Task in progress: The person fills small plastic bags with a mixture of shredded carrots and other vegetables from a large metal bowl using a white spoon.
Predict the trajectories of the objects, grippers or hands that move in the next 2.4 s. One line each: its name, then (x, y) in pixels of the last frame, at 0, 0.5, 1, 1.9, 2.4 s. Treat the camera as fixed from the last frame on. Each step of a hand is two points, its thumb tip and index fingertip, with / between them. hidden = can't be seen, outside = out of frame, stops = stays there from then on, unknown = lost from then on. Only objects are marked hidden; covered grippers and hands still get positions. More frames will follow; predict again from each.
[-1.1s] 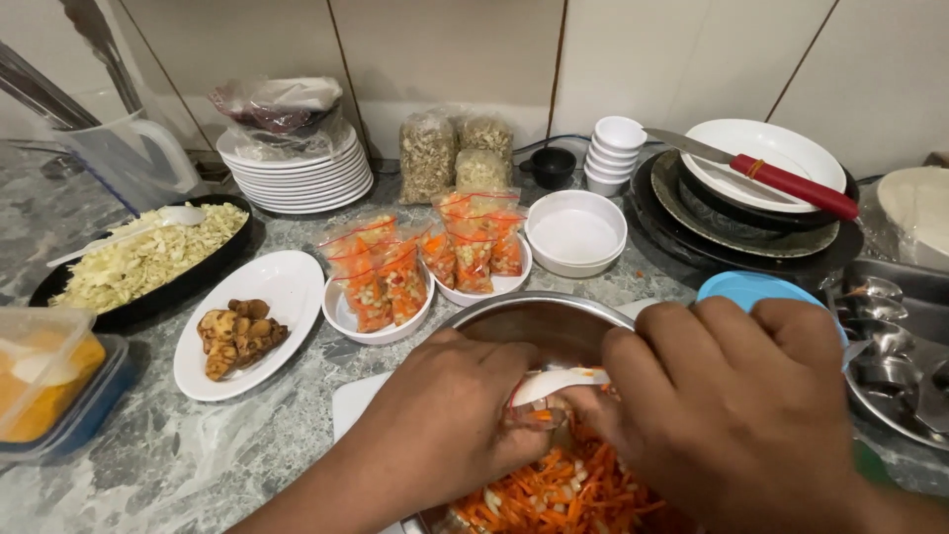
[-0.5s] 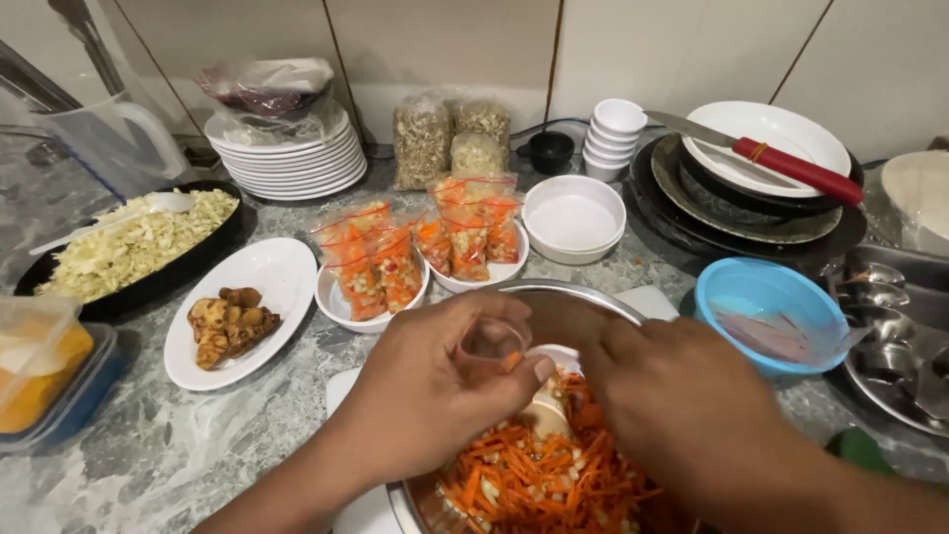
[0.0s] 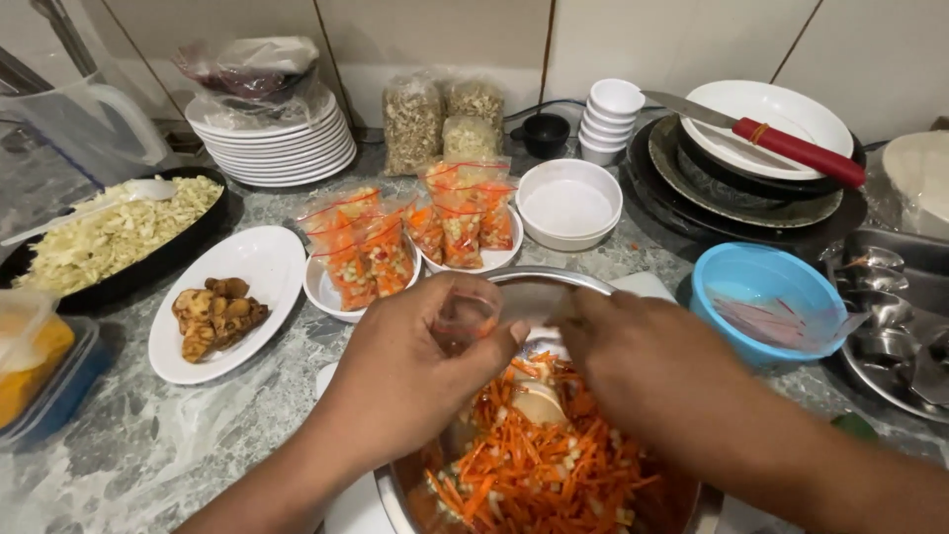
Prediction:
white plastic spoon: (543, 340) (562, 444) (563, 430) (593, 428) (597, 462)
shredded carrot and vegetable mixture: (541, 460) (530, 460) (511, 437) (529, 442) (524, 445)
left hand: (520, 331)/(500, 307) (523, 340)/(504, 325) (519, 350)/(507, 323) (526, 342)/(508, 325) (524, 343)/(506, 327)
right hand: (584, 354)/(573, 337) (617, 434)/(627, 436) (578, 417)/(601, 421) (641, 471)/(654, 436) (623, 460)/(636, 458)

